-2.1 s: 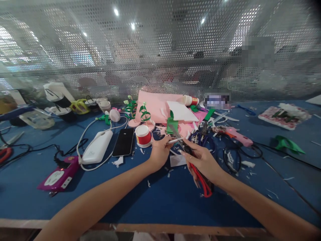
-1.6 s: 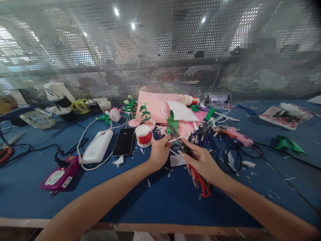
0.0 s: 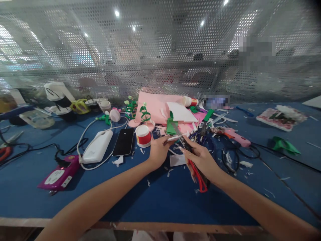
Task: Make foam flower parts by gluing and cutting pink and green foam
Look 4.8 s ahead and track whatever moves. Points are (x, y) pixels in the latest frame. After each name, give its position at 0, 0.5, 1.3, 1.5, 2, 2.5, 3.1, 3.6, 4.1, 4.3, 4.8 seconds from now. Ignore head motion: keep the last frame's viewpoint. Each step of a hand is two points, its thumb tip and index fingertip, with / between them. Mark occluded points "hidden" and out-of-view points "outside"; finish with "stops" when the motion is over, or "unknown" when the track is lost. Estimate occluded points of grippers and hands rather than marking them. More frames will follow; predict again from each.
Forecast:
left hand: (174, 141)/(177, 138) (169, 139)/(172, 138) (172, 142)/(177, 140) (172, 141)/(176, 139) (173, 141)/(176, 140) (172, 141)/(174, 142) (171, 141)/(173, 136) (174, 140)/(172, 130) (173, 141)/(175, 135) stops

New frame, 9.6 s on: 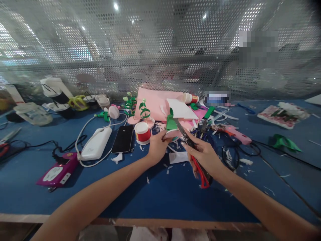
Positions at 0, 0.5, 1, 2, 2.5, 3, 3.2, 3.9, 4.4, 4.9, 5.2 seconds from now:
red-handled scissors: (194, 152) (191, 153) (193, 153) (191, 152) (192, 153) (191, 155) (192, 154) (191, 157) (192, 156) (190, 158) (189, 157)
left hand: (172, 138)/(172, 138) (171, 138)/(174, 133) (171, 139)/(171, 138) (170, 138)/(173, 133) (172, 138)/(177, 133) (171, 138)/(175, 136) (171, 139)/(175, 139) (171, 138)/(174, 136) (172, 138)/(173, 140) stops
right hand: (185, 145)/(186, 129) (183, 147)/(184, 130) (183, 146)/(184, 131) (183, 147)/(184, 131) (183, 147)/(184, 131) (182, 148)/(182, 132) (182, 148)/(183, 132) (182, 149)/(183, 133) stops

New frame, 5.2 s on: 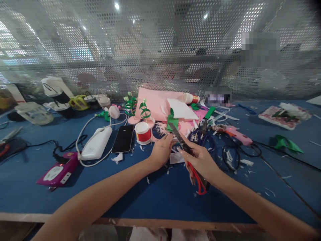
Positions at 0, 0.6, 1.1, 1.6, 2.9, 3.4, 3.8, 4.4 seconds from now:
red-handled scissors: (190, 158) (192, 156) (192, 157) (192, 163) (194, 157) (189, 161) (198, 146) (198, 142)
left hand: (173, 141)/(174, 141) (170, 139)/(173, 137) (169, 140)/(175, 137) (170, 138)/(171, 140) (172, 139)/(173, 142) (172, 139)/(173, 143) (174, 140)/(172, 135) (177, 139)/(173, 126)
right hand: (180, 151)/(182, 134) (183, 148)/(184, 133) (182, 149)/(183, 133) (180, 152)/(181, 135) (183, 149)/(183, 133) (180, 153)/(179, 135) (191, 139)/(195, 125) (190, 138)/(196, 125)

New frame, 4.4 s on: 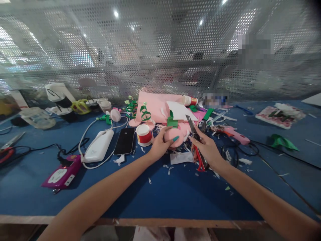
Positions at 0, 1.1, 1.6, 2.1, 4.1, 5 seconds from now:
red-handled scissors: (197, 143) (197, 138) (193, 145) (202, 132) (194, 144) (203, 156)
pink foam disc: (174, 137) (169, 135) (168, 135) (193, 166) hidden (163, 145)
left hand: (177, 140)/(173, 128) (170, 134)/(166, 126) (176, 142)/(163, 124) (192, 184)/(198, 152) (170, 149)/(168, 136) (200, 173)/(206, 154)
right hand: (190, 139)/(195, 126) (189, 139)/(197, 121) (185, 143)/(185, 132) (195, 132)/(202, 120) (191, 113)/(194, 109) (213, 138)/(215, 143)

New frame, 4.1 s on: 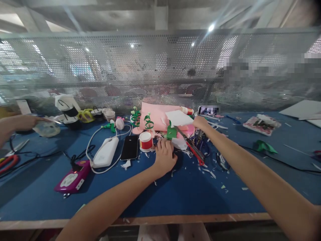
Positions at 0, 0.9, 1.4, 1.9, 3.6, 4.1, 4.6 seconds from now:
red-handled scissors: (193, 149) (202, 159) (191, 158) (181, 156) (187, 153) stops
blue-handled scissors: (202, 140) (202, 140) (202, 140) (202, 140) hidden (213, 138) (214, 137)
left hand: (172, 154)/(170, 142) (200, 173)/(204, 157) (186, 155)/(193, 152) (196, 149)/(190, 135) (177, 136)/(179, 129) (174, 133)/(173, 126) (181, 130)/(180, 125)
right hand: (189, 122)/(192, 119) (209, 143)/(211, 148) unknown

